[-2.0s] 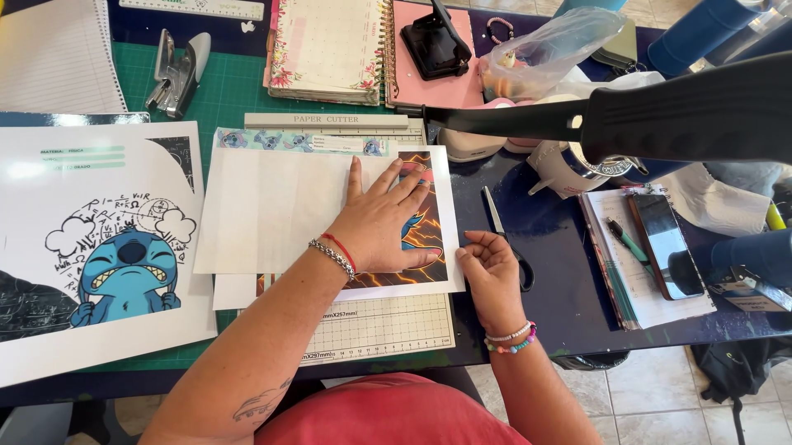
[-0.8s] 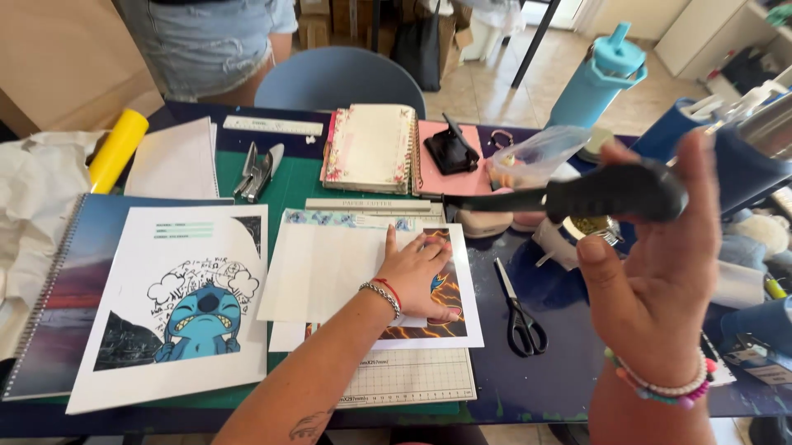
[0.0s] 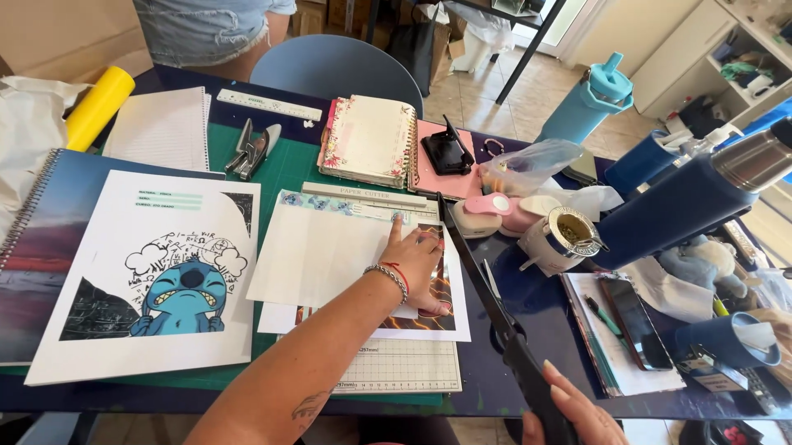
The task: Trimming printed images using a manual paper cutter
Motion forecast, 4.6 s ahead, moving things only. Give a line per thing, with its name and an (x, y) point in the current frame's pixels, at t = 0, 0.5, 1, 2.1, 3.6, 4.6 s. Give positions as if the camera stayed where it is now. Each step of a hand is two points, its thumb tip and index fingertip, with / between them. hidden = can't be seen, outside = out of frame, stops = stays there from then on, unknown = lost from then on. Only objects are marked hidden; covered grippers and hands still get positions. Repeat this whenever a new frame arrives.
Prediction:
white sheet with blue patterned border: (332, 251) (330, 252) (327, 253) (331, 260) (335, 259) (338, 272)
black paper cutter blade arm: (507, 336) (502, 346) (499, 354) (468, 337) (553, 321) (536, 318)
left hand: (452, 315)/(439, 250) (453, 316)/(439, 250) (450, 319)/(441, 243) (451, 325)/(440, 244) (449, 325)/(448, 250) (374, 397)/(367, 325)
right hand: (528, 411)/(553, 383) (512, 430)/(538, 397) (518, 425)/(527, 382) (478, 440)/(494, 409) (563, 408)/(612, 345) (507, 291)/(494, 275)

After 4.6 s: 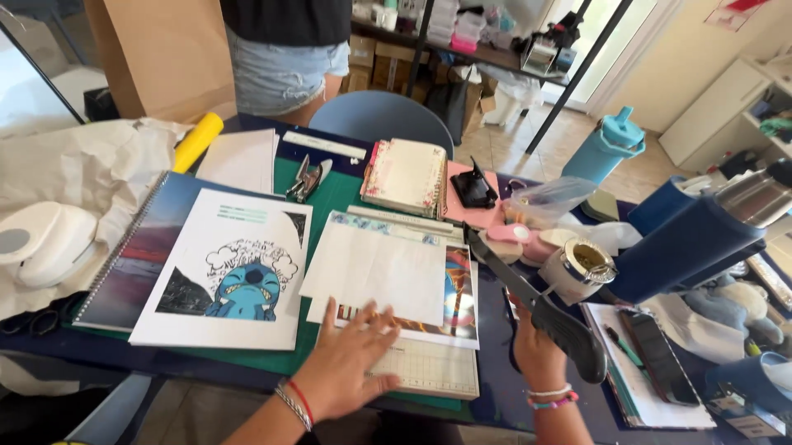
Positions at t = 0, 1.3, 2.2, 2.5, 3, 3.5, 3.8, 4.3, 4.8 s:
orange and blue Stitch print: (455, 303) (368, 288) (392, 307) (409, 295) stops
white sheet with blue patterned border: (377, 269) (411, 352) (554, 381) (549, 394) (623, 374) (592, 361) (579, 348) stops
left hand: (402, 376)/(398, 320) (378, 320)/(363, 268) (454, 350)/(452, 275) (473, 341)/(467, 269) (476, 339)/(467, 273) (474, 338)/(468, 271) (475, 340)/(466, 273) (472, 341)/(466, 273) (479, 342)/(464, 277)
right hand: (525, 301)/(514, 287) (447, 417)/(428, 397) (575, 439)/(562, 399) outside/(541, 397) outside/(615, 410) (567, 436)/(587, 384) (537, 398)/(536, 366) (484, 352)/(486, 321) (491, 350)/(488, 323)

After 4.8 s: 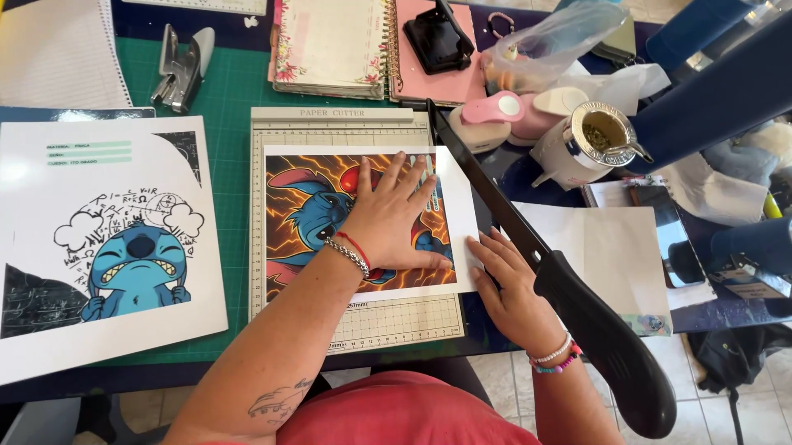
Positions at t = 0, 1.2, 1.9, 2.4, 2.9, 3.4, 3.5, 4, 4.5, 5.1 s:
black paper cutter blade arm: (547, 262) (505, 291) (494, 301) (495, 302) (496, 307) (492, 310) (493, 315) (478, 314) (469, 279) (464, 281)
right hand: (472, 272)/(466, 240) (534, 392)/(587, 387) (510, 399)/(547, 403) (513, 400)/(548, 402) (513, 398)/(547, 400) (506, 393)/(535, 395) (503, 393)/(531, 398) (478, 409)/(502, 391) (478, 382)/(494, 342) (469, 387)/(486, 353)

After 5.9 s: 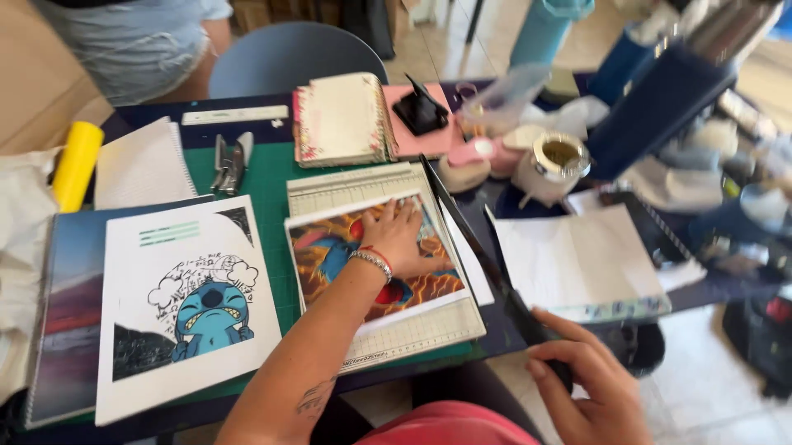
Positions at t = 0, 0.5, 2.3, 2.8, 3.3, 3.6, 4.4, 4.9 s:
orange and blue Stitch print: (374, 265) (385, 276) (399, 248) (399, 247) (399, 246) (367, 277) (359, 273) (420, 254)
white sheet with blue patterned border: (575, 265) (575, 265) (575, 265) (575, 265) (575, 265) (575, 265) (573, 284) (438, 316)
black paper cutter blade arm: (501, 284) (522, 236) hidden hidden hidden (532, 186) (529, 194) (529, 194)
left hand: (454, 266)/(419, 205) (403, 241)/(378, 209) (457, 257)/(430, 186) (458, 258)/(431, 184) (454, 260)/(431, 183) (435, 287)/(416, 208) (384, 329)/(363, 273) (289, 322)/(345, 286)
right hand: (534, 363)/(534, 352) (573, 275)/(607, 234) unknown

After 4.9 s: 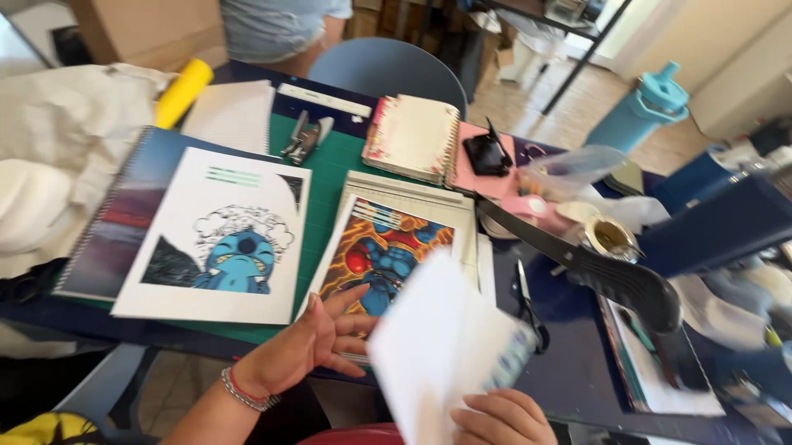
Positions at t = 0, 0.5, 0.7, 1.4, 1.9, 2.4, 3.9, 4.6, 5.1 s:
orange and blue Stitch print: (386, 257) (386, 257) (386, 257) (449, 271) (445, 279) (448, 263) (450, 254) (451, 258) hidden
white sheet with blue patterned border: (443, 346) (378, 276) (384, 276) stops
left hand: (313, 296)/(368, 285) (326, 281)/(325, 242) (326, 281)/(325, 248) (354, 323)/(358, 283) (363, 323)/(360, 286) (367, 322)/(364, 286) (366, 324)/(366, 288) (365, 326)/(365, 290) (363, 318)/(362, 290)
right hand: (471, 436)/(454, 434) (435, 320)/(418, 322) (436, 321)/(419, 318) (448, 325)/(450, 296) (461, 330)/(461, 295) (461, 328)/(459, 296) (443, 326)/(440, 307) stops

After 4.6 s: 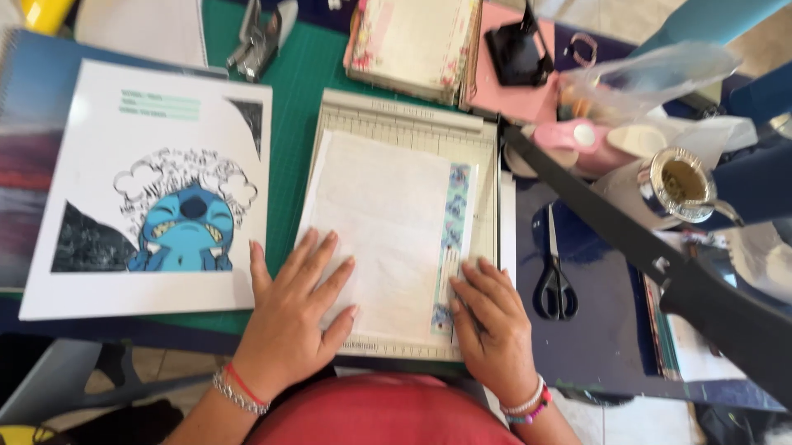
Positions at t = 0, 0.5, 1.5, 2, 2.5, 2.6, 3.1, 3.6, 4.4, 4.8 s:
left hand: (357, 311)/(356, 265) (352, 308)/(350, 267) (298, 307)/(265, 259) (309, 309)/(308, 273) (314, 309)/(313, 276) (314, 309)/(314, 276) (316, 310)/(316, 278) stops

